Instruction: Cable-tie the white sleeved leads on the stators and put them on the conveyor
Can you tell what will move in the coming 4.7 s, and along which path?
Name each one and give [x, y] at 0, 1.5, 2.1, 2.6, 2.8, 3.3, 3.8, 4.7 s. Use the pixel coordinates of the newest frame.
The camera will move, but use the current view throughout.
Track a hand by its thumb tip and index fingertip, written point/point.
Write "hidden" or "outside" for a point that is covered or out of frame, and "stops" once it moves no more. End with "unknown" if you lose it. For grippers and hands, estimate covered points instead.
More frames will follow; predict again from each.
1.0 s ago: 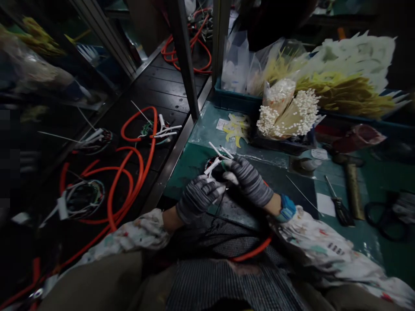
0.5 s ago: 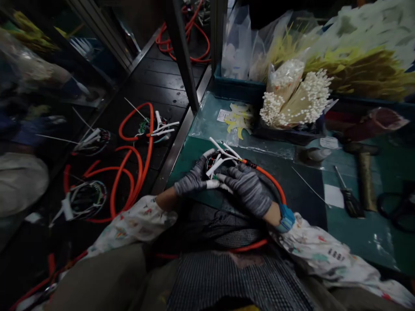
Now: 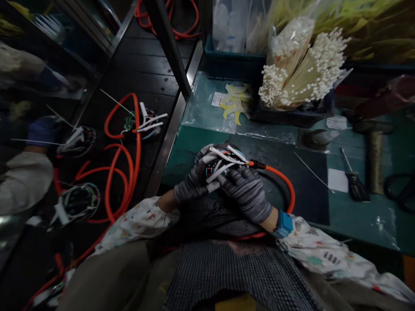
stator with white sleeved leads and orange cable: [222, 166] [251, 163] [232, 152] stops
white cable tie: hidden hidden hidden hidden hidden [264, 162] [239, 174] [241, 170]
left hand: [219, 181]/[217, 155] [242, 175]/[258, 149] [234, 158]/[232, 127] [225, 166]/[234, 158] [222, 165]/[234, 162] [233, 169]/[236, 161] [238, 166]/[236, 160] [237, 167]/[236, 161]
right hand: [223, 180]/[213, 175] [249, 176]/[245, 173] [242, 154]/[233, 153] [292, 110]/[310, 99] [294, 105]/[301, 103] [288, 161]/[288, 161] [253, 181]/[249, 191] [248, 178]/[243, 178]

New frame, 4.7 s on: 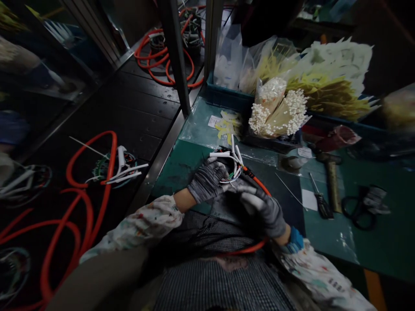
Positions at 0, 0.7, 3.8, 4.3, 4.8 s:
white cable tie: [232, 186] [229, 176] hidden hidden hidden
white cable tie: hidden hidden [258, 162] [232, 175] [216, 184]
left hand: [228, 183]/[227, 177] [229, 182]/[227, 178] [219, 187]/[216, 178] stops
right hand: [239, 194]/[234, 193] [232, 170]/[230, 168] [281, 135]/[281, 135] unknown

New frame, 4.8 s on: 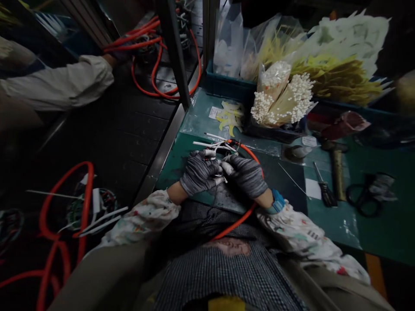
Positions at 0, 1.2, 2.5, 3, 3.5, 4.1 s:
stator with white sleeved leads and orange cable: [222, 161] [223, 162] [219, 159] [222, 174] [225, 175] [245, 165]
white cable tie: [219, 175] [218, 181] hidden [228, 202] [231, 203] [248, 194]
small glue bottle: [298, 152] [298, 152] hidden [239, 194] [242, 191] [266, 175]
left hand: [222, 176]/[220, 171] [223, 176]/[221, 170] [215, 149]/[215, 142] [217, 172]/[221, 161] [223, 176]/[232, 164] [254, 152]/[253, 144]
right hand: [222, 164]/[221, 163] [228, 169]/[224, 167] unknown

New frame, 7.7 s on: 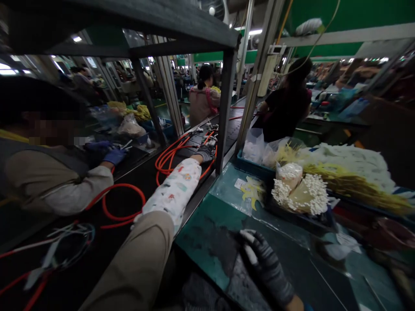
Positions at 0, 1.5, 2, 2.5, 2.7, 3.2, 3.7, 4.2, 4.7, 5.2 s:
stator with white sleeved leads and orange cable: hidden [220, 224] [224, 229] [229, 234] [230, 240] [230, 237] [227, 240] [231, 239] [237, 241] [239, 242]
right hand: [248, 244]/[240, 234] [207, 243]/[216, 212] [248, 234]/[238, 228] unknown

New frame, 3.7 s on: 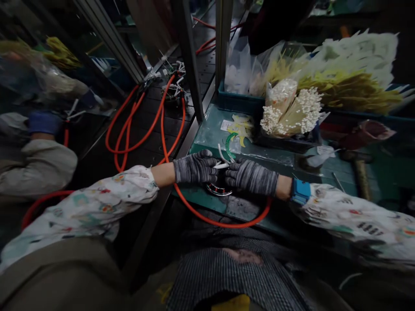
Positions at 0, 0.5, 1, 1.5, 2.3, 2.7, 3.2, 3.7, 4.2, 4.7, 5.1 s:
stator with white sleeved leads and orange cable: [219, 179] [222, 177] [228, 177] [229, 177] [223, 177] [222, 176] [222, 176] [221, 178] [220, 177] [223, 185] [224, 189]
left hand: [212, 174]/[211, 182] [231, 159]/[230, 148] [241, 177]/[243, 177] [251, 186]/[247, 182] [232, 126]/[234, 122] [244, 127]/[239, 123] [212, 150]/[212, 140] [223, 195]/[224, 187] [202, 178]/[205, 172] [218, 205]/[222, 168] [219, 202]/[218, 172]

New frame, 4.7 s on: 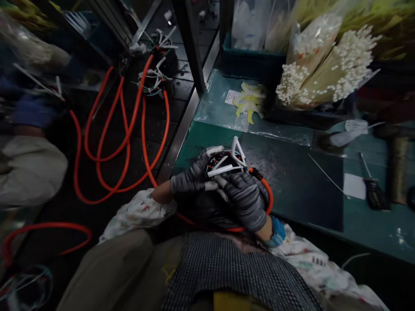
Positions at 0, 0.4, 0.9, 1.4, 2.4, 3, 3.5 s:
stator with white sleeved leads and orange cable: [225, 168] [226, 173] [236, 173] [236, 172] [249, 166] [229, 154] [227, 155]
left hand: [218, 189]/[223, 150] [219, 187]/[219, 155] [229, 189]/[233, 158] [233, 194]/[230, 161] [241, 182]/[253, 151] [218, 161]/[226, 151] [217, 170]/[231, 165]
right hand: [219, 185]/[212, 177] [226, 191]/[215, 185] [231, 182]/[233, 162] [235, 180]/[235, 164] [247, 179]/[243, 171] [236, 154]/[230, 153] [316, 99]/[323, 90]

